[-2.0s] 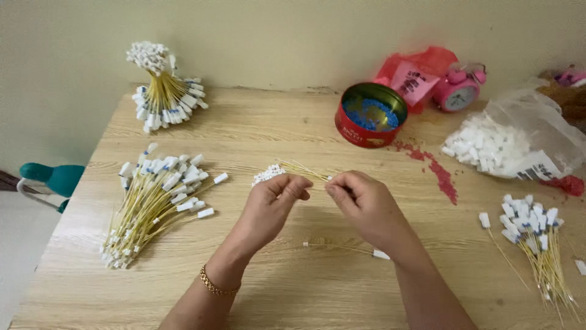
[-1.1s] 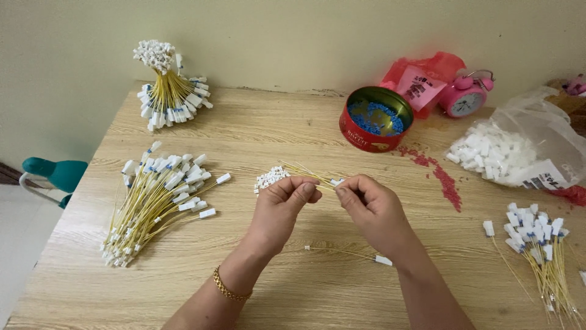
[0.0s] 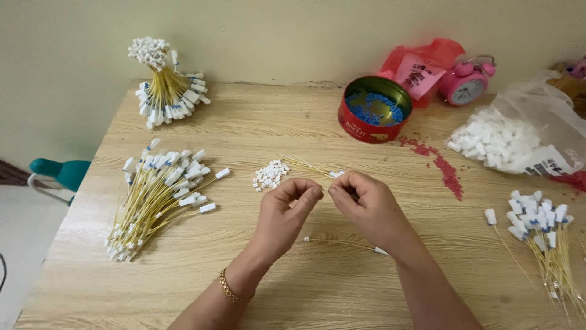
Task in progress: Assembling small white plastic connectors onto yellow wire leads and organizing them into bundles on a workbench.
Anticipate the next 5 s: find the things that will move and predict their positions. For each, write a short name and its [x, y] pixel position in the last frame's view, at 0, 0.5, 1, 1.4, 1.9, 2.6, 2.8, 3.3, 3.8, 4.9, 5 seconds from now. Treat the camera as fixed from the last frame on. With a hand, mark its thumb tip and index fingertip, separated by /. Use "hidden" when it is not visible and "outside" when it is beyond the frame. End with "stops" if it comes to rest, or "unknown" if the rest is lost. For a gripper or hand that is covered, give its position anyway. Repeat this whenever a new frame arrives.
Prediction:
yellow wire lead with white plug: [351, 194] [344, 221] [347, 214] [352, 206] [358, 205] [356, 206] [356, 206] [356, 206] [356, 206] [352, 206] [351, 206]
left hand: [317, 191]/[321, 192] [254, 192]/[258, 195] [262, 189]/[257, 189] [297, 196]/[295, 196] [317, 200]/[321, 193] [318, 202]/[322, 195] [319, 203]/[322, 195] stops
right hand: [332, 191]/[333, 196] [324, 220]/[329, 225] [325, 211]/[329, 216] [332, 203]/[335, 210] [339, 199]/[343, 205] [339, 205]/[343, 206] [336, 205]/[343, 208] [338, 204]/[342, 210] [337, 205]/[341, 209] [330, 203]/[331, 208] [328, 204]/[330, 210]

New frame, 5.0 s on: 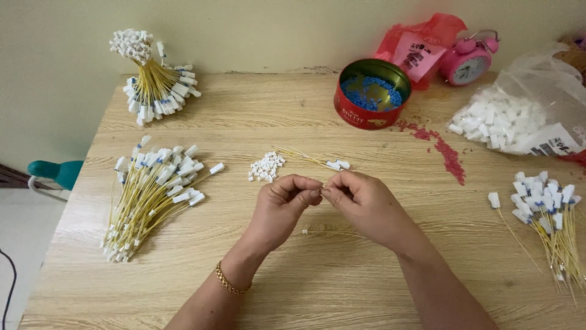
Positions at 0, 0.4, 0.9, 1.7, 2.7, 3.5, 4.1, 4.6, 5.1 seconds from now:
yellow wire lead with white plug: [348, 192] [344, 208] [340, 227] stops
yellow wire lead with white plug: [309, 159] [309, 159] [319, 164] [345, 193] [325, 183] [340, 188] [325, 214] [331, 209] [335, 204]
small white connector: [321, 191] [316, 208] [309, 230] stops
left hand: [314, 191]/[318, 188] [314, 204]/[316, 201] [309, 217]/[309, 205] [330, 197]/[332, 199] [304, 185]/[313, 181] [311, 185]/[318, 183] [299, 208]/[302, 211] [254, 185]/[247, 178] [268, 187]/[264, 189]
right hand: [324, 192]/[327, 198] [347, 179]/[350, 180] [346, 176]/[355, 174] [384, 188]/[386, 186] [343, 181]/[346, 189] [326, 184]/[326, 188] [310, 212]/[315, 210] [313, 204]/[318, 211] [317, 201]/[322, 210]

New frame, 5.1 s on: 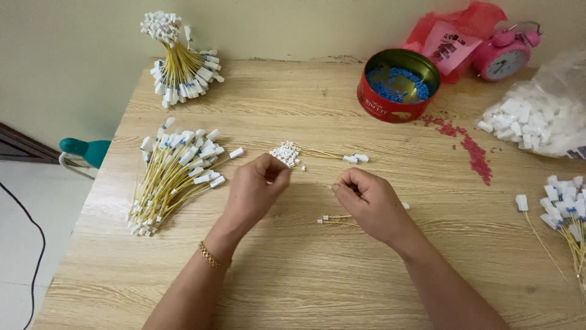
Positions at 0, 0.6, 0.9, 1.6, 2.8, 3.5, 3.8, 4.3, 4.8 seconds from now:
yellow wire lead with white plug: [355, 192] [359, 188] [359, 190] [358, 191] [349, 217] stops
yellow wire lead with white plug: [323, 155] [323, 155] [323, 155] [323, 155] [324, 150] [338, 149] [342, 179] [368, 167] [350, 171]
small white connector: hidden [327, 184] [328, 184] [330, 186] hidden [308, 216] stops
left hand: [288, 172]/[283, 173] [317, 182]/[327, 177] [318, 181]/[329, 177] [322, 184]/[331, 180] [308, 207]/[311, 203] [334, 163]/[329, 140] [362, 182]/[363, 179] [331, 175]/[335, 178] [330, 174]/[337, 172]
right hand: [336, 188]/[340, 197] [339, 185]/[344, 195] [340, 186]/[343, 193] [339, 187]/[343, 196] [354, 166]/[357, 167] [369, 160]/[373, 151] [372, 186]/[378, 179] [398, 170]/[403, 158] [350, 170]/[351, 167]

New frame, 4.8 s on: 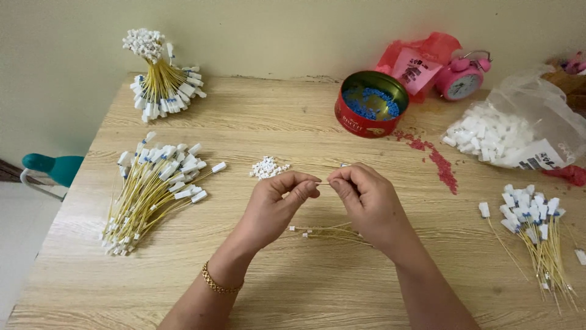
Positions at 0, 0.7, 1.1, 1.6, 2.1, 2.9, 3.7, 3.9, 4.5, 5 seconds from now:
yellow wire lead with white plug: [331, 182] [350, 186] [349, 187] [350, 187] [348, 188] [351, 187] [349, 193] stops
left hand: [313, 187]/[319, 184] [313, 183]/[320, 182] [314, 179]/[319, 181] [313, 184]/[320, 181] [314, 178]/[318, 185] [292, 184]/[288, 183] [311, 191]/[316, 188] [311, 189]/[316, 189] [309, 190]/[314, 183] [307, 191]/[313, 184]
right hand: [332, 182]/[332, 179] [331, 184]/[330, 185] [329, 185]/[328, 184] [331, 182]/[332, 187] [328, 185]/[330, 187] [330, 182]/[332, 189] [327, 189]/[329, 193] stops

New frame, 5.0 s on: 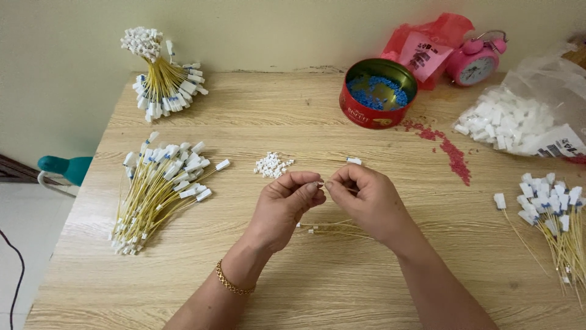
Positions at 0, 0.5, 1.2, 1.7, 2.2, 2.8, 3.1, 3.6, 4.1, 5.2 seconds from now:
yellow wire lead with white plug: [353, 190] [352, 191] [352, 192] [356, 192] [364, 193] [365, 194] [389, 210] [436, 240] stops
yellow wire lead with white plug: [323, 158] [323, 158] [323, 158] [323, 158] [323, 158] [323, 158] [323, 158] [323, 158] [323, 158] [311, 127]
bundle of yellow wire leads: [555, 222] [555, 222] [555, 222] [555, 222] [555, 222] [555, 222] [555, 222] [563, 220] outside [382, 144]
left hand: [311, 186]/[316, 178] [311, 187]/[315, 180] [316, 188]/[320, 182] [316, 189]/[320, 184] [310, 188]/[314, 181] [319, 189]/[324, 186] [298, 207]/[303, 196] [295, 231]/[297, 217] [372, 224]/[380, 203] [304, 135]/[300, 133]
right hand: [330, 186]/[333, 191] [330, 187]/[333, 193] [327, 186]/[330, 193] [327, 186]/[328, 189] [327, 188]/[325, 193] [331, 189]/[331, 194] [373, 200]/[376, 186] [530, 242]/outside outside [375, 145]/[401, 134]

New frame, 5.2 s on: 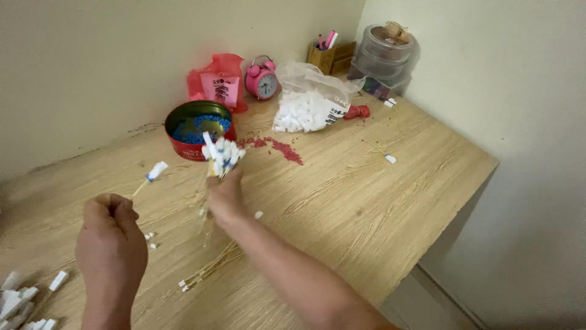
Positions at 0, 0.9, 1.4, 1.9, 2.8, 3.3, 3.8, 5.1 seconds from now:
yellow wire lead with white plug: [136, 192] [150, 205] [143, 214] [150, 215] stops
bundle of yellow wire leads: [220, 176] [193, 197] stops
yellow wire lead with white plug: [378, 150] [380, 136] [383, 146] [387, 142] [380, 136] [383, 137] [381, 139] [371, 137]
left hand: [125, 203]/[120, 204] [134, 217]/[129, 217] [126, 220]/[125, 227] [135, 227]/[132, 228] [142, 225]/[137, 231] [139, 226]/[135, 233] [142, 223]/[136, 226] [138, 226]/[133, 231]
right hand: [211, 180]/[230, 162] [375, 150]/[379, 138] [383, 156]/[382, 151] [383, 148]/[395, 146] [374, 139]/[375, 135] [379, 143]/[382, 130] [378, 145]/[382, 135] [369, 141]/[375, 144]

